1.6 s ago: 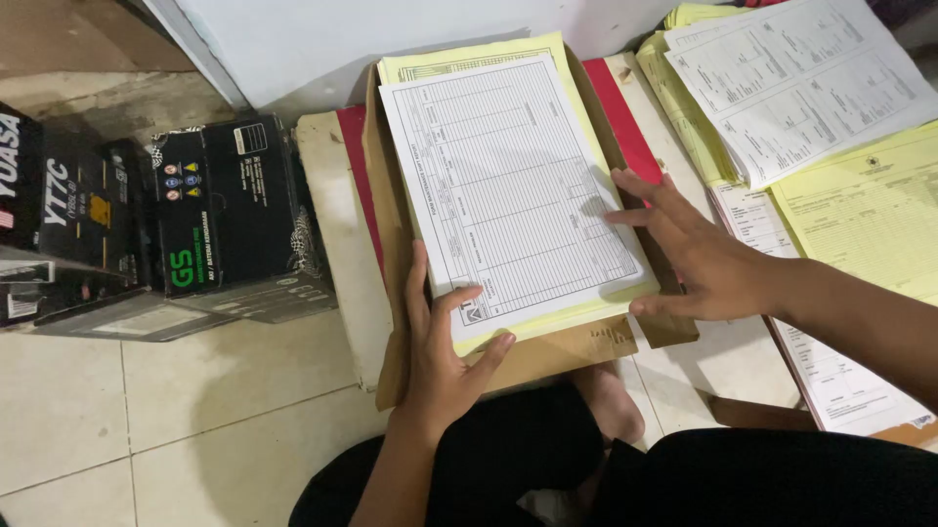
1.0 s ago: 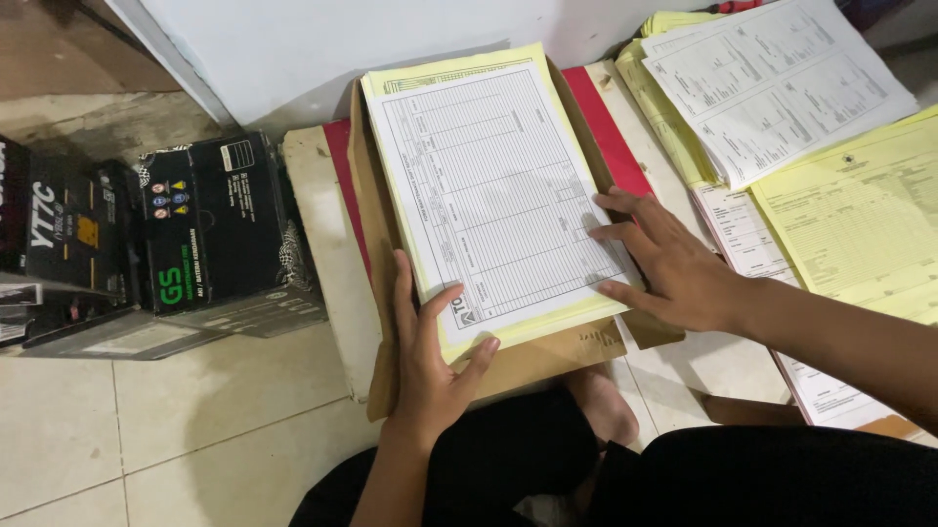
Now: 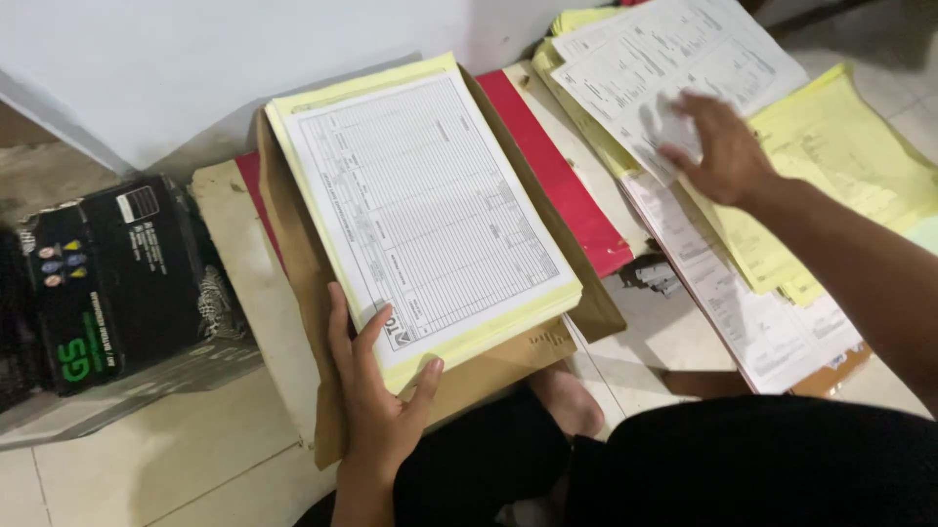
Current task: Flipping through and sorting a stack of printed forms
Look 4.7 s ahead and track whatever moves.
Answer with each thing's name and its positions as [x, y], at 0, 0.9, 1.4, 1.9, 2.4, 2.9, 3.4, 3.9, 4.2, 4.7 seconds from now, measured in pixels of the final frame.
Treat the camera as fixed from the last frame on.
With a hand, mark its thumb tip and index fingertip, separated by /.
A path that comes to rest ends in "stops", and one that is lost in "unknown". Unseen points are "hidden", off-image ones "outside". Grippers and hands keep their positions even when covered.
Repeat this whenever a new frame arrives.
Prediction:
yellow form with crest: [838, 168] [792, 182] [813, 180] [724, 109] [408, 210] [410, 224] [415, 215] [427, 215] stops
left hand: [438, 359]/[389, 309] [438, 355]/[390, 306] [439, 358]/[395, 310] [445, 359]/[375, 307] [441, 368]/[332, 316] [441, 366]/[359, 309] [435, 367]/[401, 317] [395, 355]/[364, 299] [414, 332]/[377, 275] [414, 327]/[356, 260]
right hand: [663, 152]/[676, 107] [780, 164]/[795, 160] [733, 224]/[744, 210] [701, 119]/[704, 98] [505, 330]/[477, 309] [508, 325]/[486, 275] [547, 290]/[555, 243] [535, 228]/[529, 181] [534, 222]/[514, 165] [533, 189]/[505, 153]

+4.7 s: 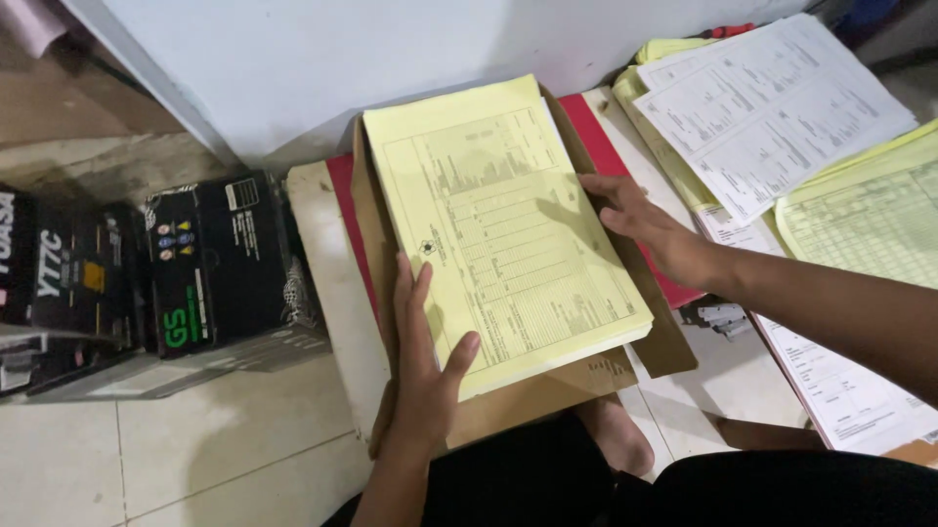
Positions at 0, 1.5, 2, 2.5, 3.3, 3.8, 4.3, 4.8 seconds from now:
yellow form with crest: [501, 231] [530, 238] [530, 238] hidden hidden hidden hidden hidden
white form with four panels: [774, 114] [792, 113] [499, 239] [524, 251] [508, 224] [510, 211] stops
yellow form with grid table: [872, 220] [872, 220] [872, 220] [872, 220] [872, 220] [893, 226] [793, 140] [505, 250]
left hand: [477, 335]/[431, 268] [514, 376]/[416, 292] [516, 369]/[400, 303] [524, 382]/[407, 316] [537, 345]/[442, 255] [537, 256]/[445, 190] [515, 343]/[417, 266] [518, 381]/[405, 263]
right hand: [605, 218]/[579, 182] [704, 176]/[715, 180] [565, 340]/[524, 319] [590, 378]/[561, 345] [840, 286]/[888, 246] [862, 288]/[868, 288] [764, 213]/[751, 188] [599, 300]/[578, 290]

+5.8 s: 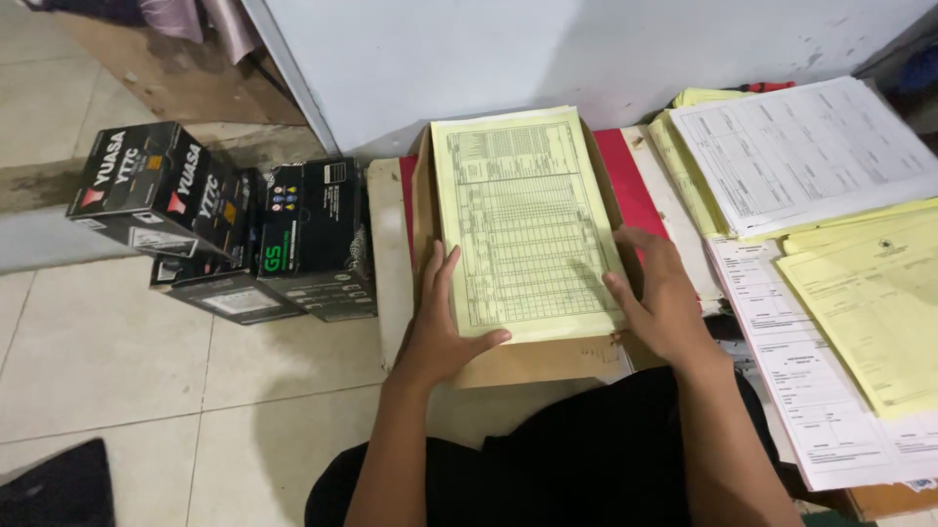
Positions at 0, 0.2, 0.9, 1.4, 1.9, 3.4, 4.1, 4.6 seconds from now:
white form with three sections: [803, 152] [803, 152] [803, 152] [803, 152] [765, 155] [516, 224] stops
yellow form with crest: [872, 315] [872, 315] [872, 315] [872, 315] [872, 315] [872, 315] [872, 315] [905, 296]
left hand: [512, 337]/[455, 242] [491, 265]/[444, 219] [492, 248]/[438, 201] [503, 342]/[436, 260] [499, 343]/[439, 260] [496, 336]/[435, 253] [494, 337]/[446, 260] [492, 335]/[451, 262]
right hand: [604, 278]/[617, 238] [601, 255]/[614, 225] [583, 274]/[608, 212] [728, 216]/[755, 182] [756, 161]/[752, 157] [592, 310]/[603, 245] [711, 291]/[752, 265] [859, 324]/[859, 344]

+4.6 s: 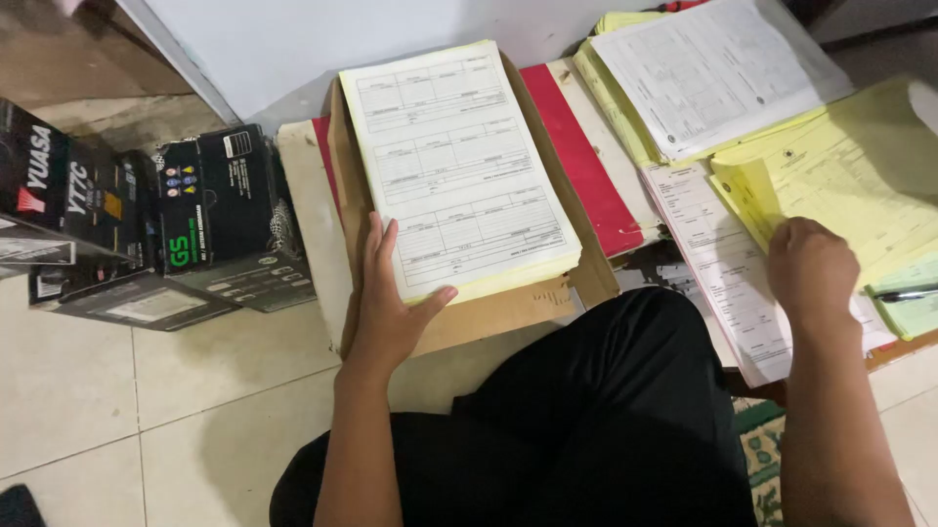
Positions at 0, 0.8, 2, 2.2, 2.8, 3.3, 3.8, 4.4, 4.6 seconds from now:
yellow form with crest: [828, 190] [451, 162] [459, 166] [459, 166] [459, 166] [459, 166] [459, 166] hidden hidden
white form with two tables: [718, 73] [718, 73] [718, 73] [720, 71] [690, 60] [446, 161] [444, 168] [452, 169] [455, 165]
left hand: [450, 294]/[393, 224] [454, 292]/[358, 220] [453, 291]/[420, 244] [455, 293]/[419, 249] [456, 293]/[421, 249] [458, 292]/[368, 217] [455, 291]/[381, 219] [456, 290]/[389, 218] [453, 289]/[397, 220]
right hand: [788, 224]/[789, 243] [483, 249]/[473, 244] [673, 108]/[695, 85] [675, 125]/[701, 90] [706, 82]/[704, 78] [551, 214]/[533, 207] [523, 260]/[516, 234] [546, 223]/[570, 166] [540, 226]/[564, 171]

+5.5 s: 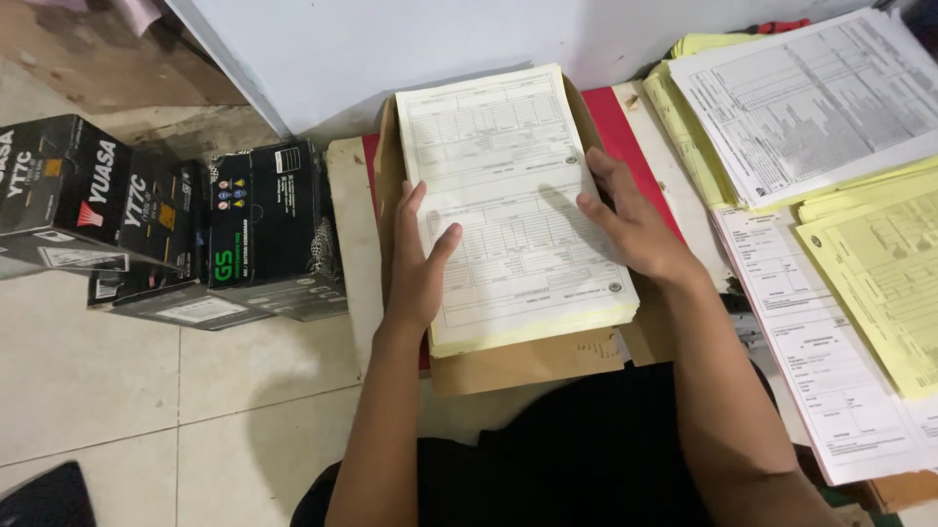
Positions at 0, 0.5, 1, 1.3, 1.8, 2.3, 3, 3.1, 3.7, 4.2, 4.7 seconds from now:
yellow form with dense checklist: [882, 290] [882, 290] [882, 290] [882, 290] [882, 290] [882, 290] [882, 290] [882, 290] [882, 290] outside [561, 232]
left hand: [462, 223]/[420, 178] [485, 300]/[436, 239] [512, 350]/[448, 254] [514, 346]/[472, 260] [511, 353]/[474, 263] [506, 343]/[483, 264] [510, 349]/[455, 253] [510, 347]/[456, 254] [496, 330]/[459, 263] [500, 337]/[450, 259] [504, 332]/[402, 250]
right hand: [578, 200]/[591, 154] [591, 336]/[617, 225] [602, 330]/[618, 233] [605, 328]/[615, 239] [603, 324]/[607, 245] [603, 323]/[603, 243] [598, 337]/[614, 212] [594, 338]/[604, 212] [778, 245]/[849, 210] [921, 272]/[922, 271] [559, 284]/[539, 270]

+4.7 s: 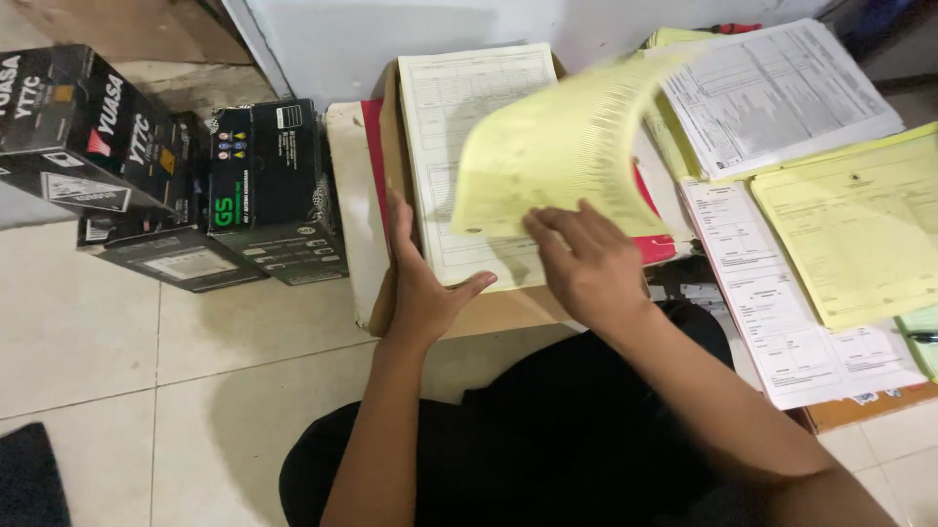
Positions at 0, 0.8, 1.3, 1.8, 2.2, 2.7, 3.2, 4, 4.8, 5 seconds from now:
yellow form with dense checklist: [564, 154] [497, 162] [499, 155] [505, 161] [505, 161] [505, 161] [505, 161] [505, 161] hidden hidden
white form with dense checklist: [784, 97] [784, 97] [784, 97] [784, 97] [782, 88] [774, 83] [635, 117] [531, 171] [500, 157] [502, 159]
left hand: [496, 280]/[405, 199] [498, 278]/[415, 199] [495, 279]/[416, 199] [489, 265]/[449, 203] [487, 264]/[450, 207] [495, 270]/[456, 237] [499, 279]/[446, 221] [489, 279]/[429, 202] stops
right hand: [550, 229]/[533, 217] [516, 269]/[501, 254] [507, 277]/[498, 258] [682, 125]/[722, 82] [723, 142]/[728, 112] [754, 134]/[769, 92] [597, 190]/[585, 185] [560, 270]/[555, 267] [548, 270]/[548, 235] [595, 235]/[609, 193]

